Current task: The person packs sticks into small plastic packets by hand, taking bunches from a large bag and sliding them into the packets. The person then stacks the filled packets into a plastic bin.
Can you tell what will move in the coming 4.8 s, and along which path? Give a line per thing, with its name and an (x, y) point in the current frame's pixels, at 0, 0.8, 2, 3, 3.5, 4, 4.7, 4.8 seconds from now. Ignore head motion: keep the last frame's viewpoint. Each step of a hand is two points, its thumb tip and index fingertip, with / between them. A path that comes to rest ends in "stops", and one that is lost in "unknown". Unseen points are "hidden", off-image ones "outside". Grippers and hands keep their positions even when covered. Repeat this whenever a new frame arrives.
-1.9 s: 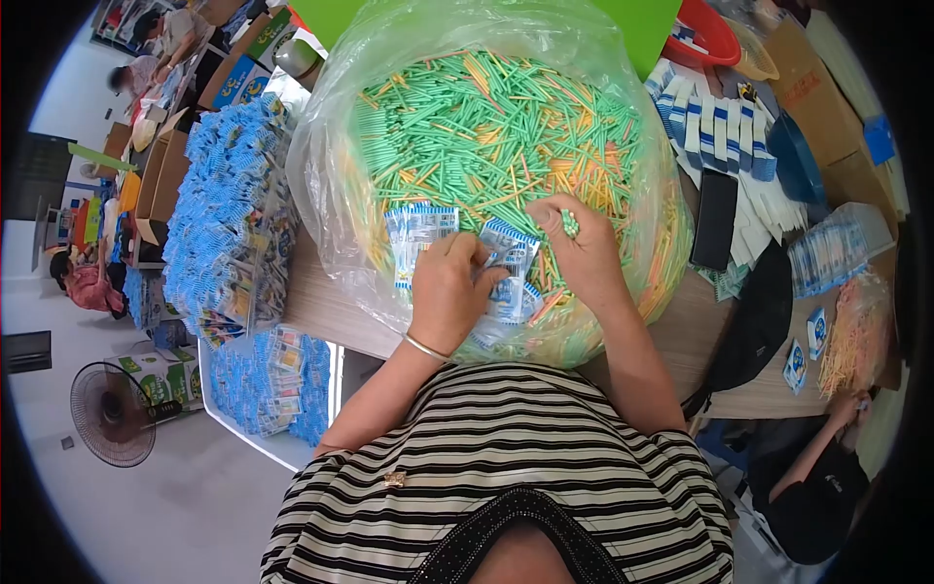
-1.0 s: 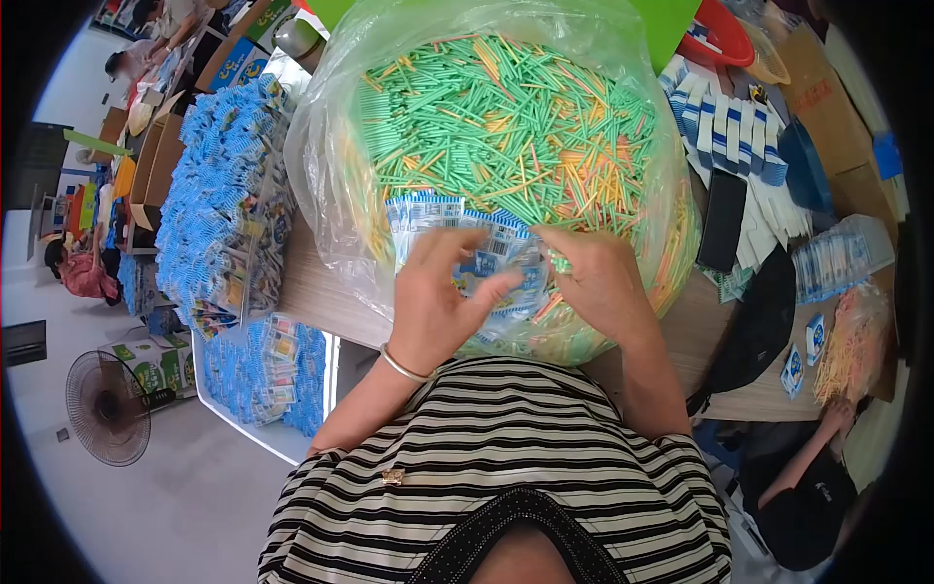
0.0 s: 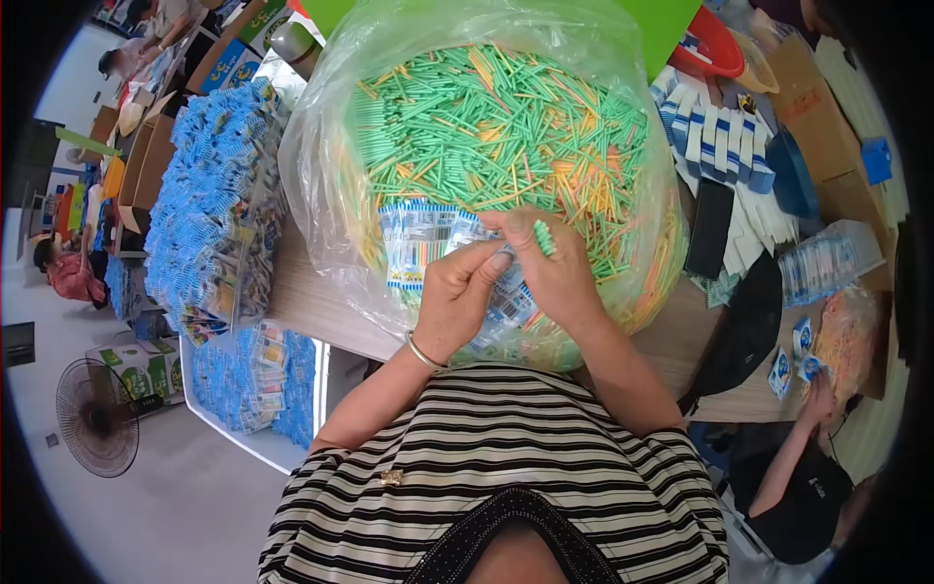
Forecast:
blue and clear plastic packet: (499, 269) (420, 246) (430, 249) stops
bunch of green sticks: hidden hidden hidden (575, 160) (568, 171) (580, 196) (580, 215) (580, 216)
left hand: (507, 262)/(511, 250) (400, 246)/(401, 239) (421, 232)/(418, 219) (421, 226)/(407, 198) (523, 175)/(514, 142) (507, 176)/(559, 178) (537, 208)/(554, 197) (553, 227)/(559, 208)
right hand: (499, 221)/(491, 221) (595, 230)/(605, 208) (544, 164)/(541, 151) (558, 175)/(561, 172) (554, 175)/(541, 183) (545, 183)/(549, 180) (567, 174)/(540, 162) (567, 176)/(540, 173)

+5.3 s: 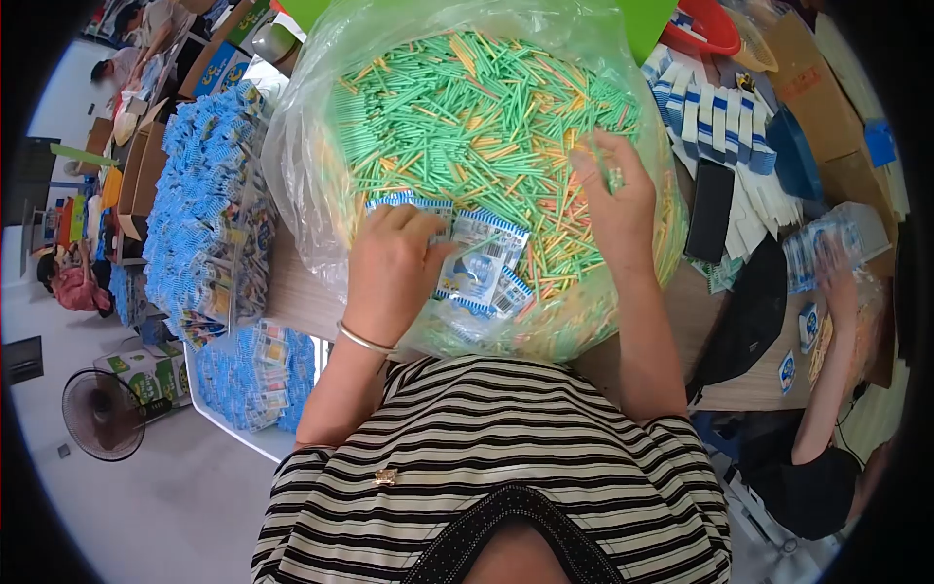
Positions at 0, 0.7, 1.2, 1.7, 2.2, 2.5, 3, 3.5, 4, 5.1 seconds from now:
blue and clear plastic packet: (483, 257) (483, 257) (483, 257) (483, 257) (497, 248) (501, 260) (500, 262) (500, 275) (509, 272) (405, 241)
bunch of green sticks: (607, 172) (561, 220) (555, 227) (572, 238) (546, 236) (571, 261) (576, 260) (590, 250) (538, 242) hidden
left hand: (456, 245)/(448, 226) (489, 228)/(492, 219) (474, 204)/(533, 202) (523, 279)/(488, 217) (497, 282)/(481, 261) (497, 261)/(475, 232) (476, 236)/(469, 236) (507, 273)/(492, 268) (519, 270)/(504, 266) (415, 246)/(410, 237)
right hand: (592, 151)/(586, 156) (535, 197)/(511, 216) (522, 206)/(526, 224) (521, 222)/(528, 227) (524, 237)/(533, 228) (544, 246)/(540, 231) (549, 250)/(550, 237) (558, 229)/(547, 220) (561, 176)/(496, 202) (517, 182)/(508, 156)

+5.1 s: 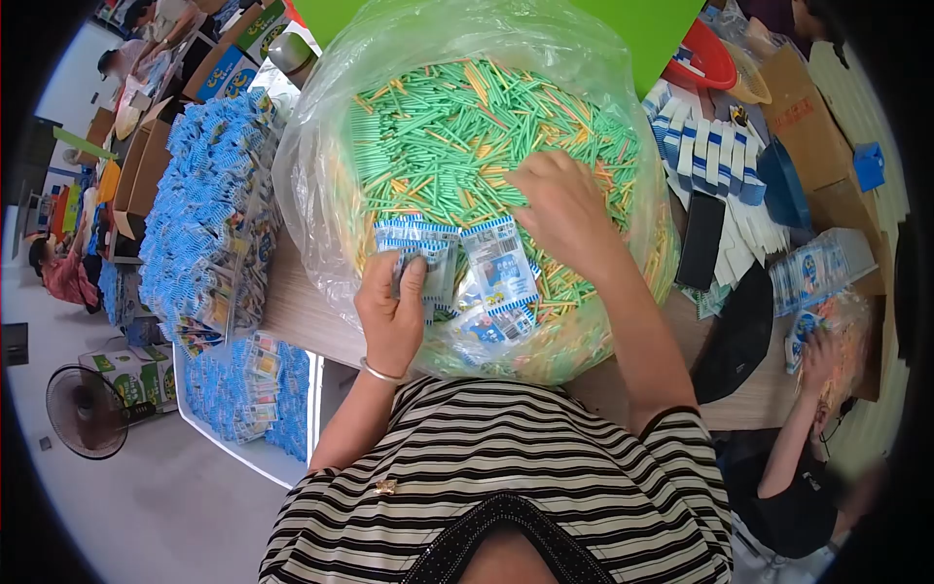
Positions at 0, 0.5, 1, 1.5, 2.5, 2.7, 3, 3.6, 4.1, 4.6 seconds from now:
blue and clear plastic packet: (499, 263) (499, 263) (499, 263) (499, 263) (556, 270) (549, 245) (568, 231) (531, 235) (519, 259) (525, 264)
bunch of green sticks: hidden hidden (565, 146) (596, 152) (634, 210) (631, 225) (619, 233) (575, 241) (610, 240) (544, 234)
left hand: (423, 268)/(419, 259) (418, 252)/(407, 236) (461, 237)/(456, 207) (527, 156)/(514, 134) (532, 257)/(534, 235) (530, 249)/(521, 236) (532, 256)/(529, 249) (502, 226)/(496, 228) (511, 257)/(501, 255) (528, 255)/(524, 240)
right hand: (524, 211)/(517, 186) (517, 192)/(515, 182) (557, 153)/(543, 154) (576, 154)/(562, 155) (611, 181)/(584, 187) (599, 199)/(585, 202) (573, 227)/(570, 218) (534, 236)/(534, 240) (601, 188)/(559, 201) (555, 186)/(506, 197)

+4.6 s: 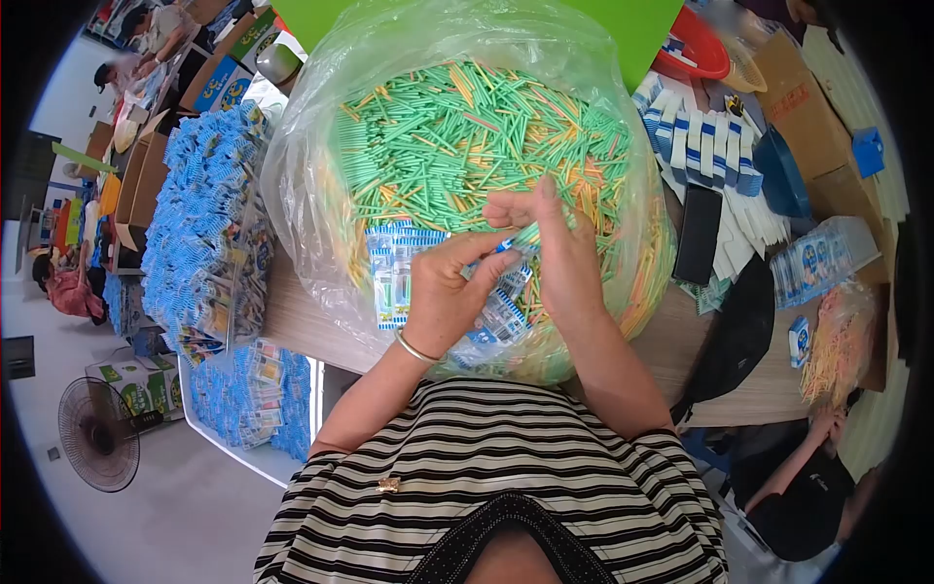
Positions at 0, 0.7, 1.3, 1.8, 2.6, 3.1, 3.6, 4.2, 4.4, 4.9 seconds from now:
blue and clear plastic packet: (504, 267) (467, 281) (411, 265) (402, 273) stops
blue and clear plastic packet: hidden hidden (489, 327) (489, 327) (489, 327) (489, 327) (498, 312) (497, 304) (495, 299) (489, 306)
bunch of green sticks: hidden hidden hidden hidden (484, 133) (501, 198) (567, 213) (543, 268) (545, 274) (544, 260)
left hand: (515, 256)/(510, 242) (456, 283)/(456, 264) (402, 262)/(391, 246) (396, 263)/(377, 241) (419, 161)/(410, 134) (418, 186)/(473, 172) (489, 314)/(475, 299) (478, 284)/(477, 266) (491, 304)/(488, 296) (496, 307)/(467, 307)
right hand: (536, 186)/(490, 199) (515, 261)/(515, 234) (420, 193)/(429, 176) (435, 165)/(444, 157) (462, 144)/(464, 146) (458, 182)/(466, 192) (534, 188)/(511, 204) (511, 280)/(517, 269) (510, 285)/(512, 271) (541, 198)/(480, 224)

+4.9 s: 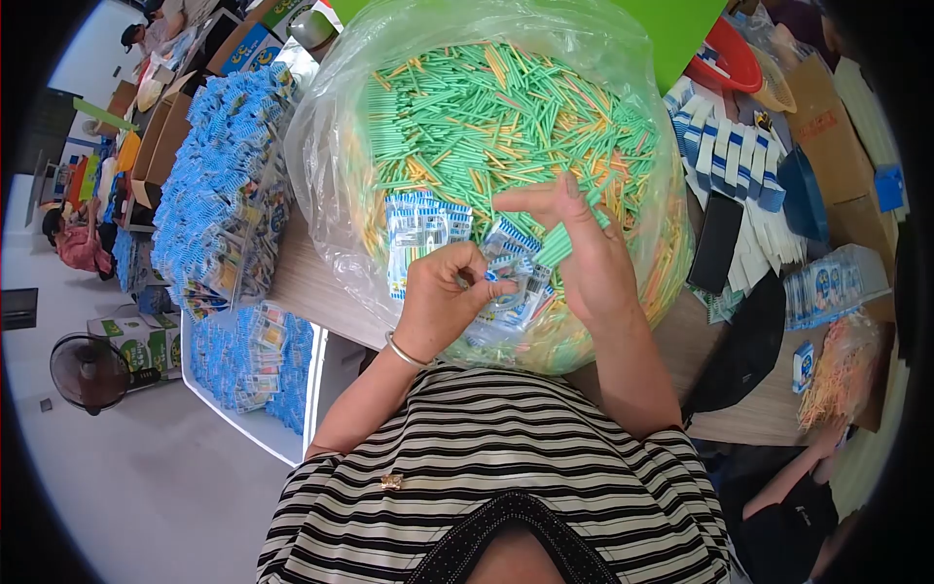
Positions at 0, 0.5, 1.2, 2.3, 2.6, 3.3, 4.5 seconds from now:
blue and clear plastic packet: (504, 286) (500, 267) (447, 261) (421, 244) (414, 239) stops
blue and clear plastic packet: hidden hidden (493, 292) (493, 292) (493, 292) (511, 284) (518, 278)
bunch of green sticks: (566, 239) (537, 234) hidden hidden hidden hidden hidden
bunch of green sticks: hidden hidden hidden (481, 125) (550, 123) (601, 174) (594, 257)
left hand: (511, 287)/(481, 284) (501, 263)/(506, 245) (426, 251)/(429, 242) (451, 169)/(445, 139) (451, 130)/(468, 117) (511, 250)/(506, 223) (522, 278)/(506, 271)
right hand: (570, 175)/(504, 198) (489, 219)/(482, 212) (483, 218)/(487, 200) (473, 148)/(471, 165) (504, 128)/(505, 151) (569, 144)/(547, 142) (561, 251)/(555, 253)

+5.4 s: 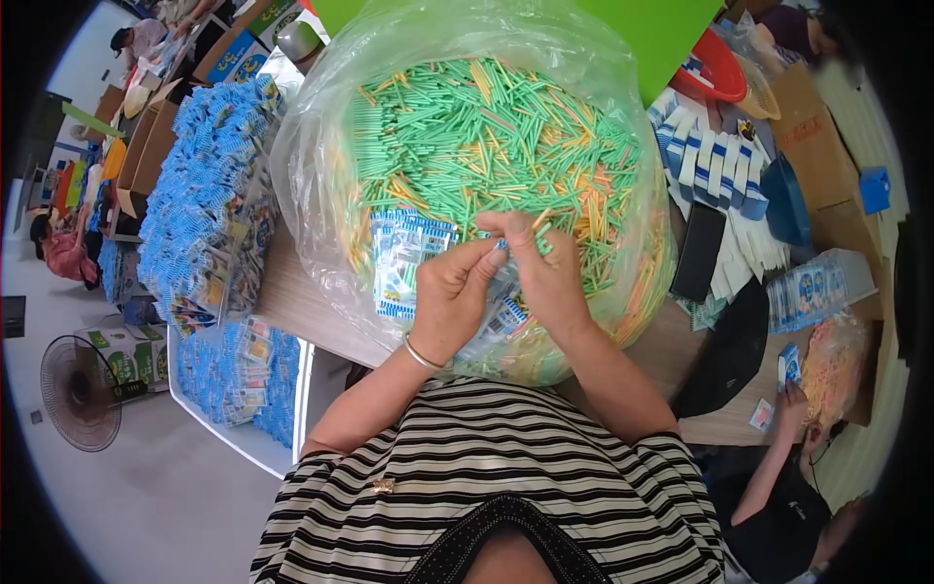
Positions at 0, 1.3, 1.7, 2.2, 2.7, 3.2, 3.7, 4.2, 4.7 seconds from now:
blue and clear plastic packet: (499, 270) (400, 258) (412, 258) stops
blue and clear plastic packet: hidden (484, 292) (484, 292) (484, 292) (484, 292) (484, 292) (484, 292) (485, 292) (491, 260)
bunch of green sticks: hidden hidden hidden (478, 156) (547, 213) (558, 233) (602, 220) (503, 270) (540, 245)
left hand: (500, 256)/(501, 249) (402, 250)/(394, 240) (406, 243)/(397, 234) (417, 226)/(399, 194) (469, 185)/(527, 191) (485, 207)/(526, 209) (489, 255)/(477, 237) (488, 264)/(485, 250) (442, 259)/(423, 220)
right hand: (513, 210)/(486, 221) (445, 199)/(449, 178) (445, 195)/(446, 174) (469, 177)/(466, 167) (494, 208)/(500, 206) (521, 212)/(505, 209) (579, 189)/(548, 199) (492, 283)/(512, 260) (514, 252)/(530, 239)

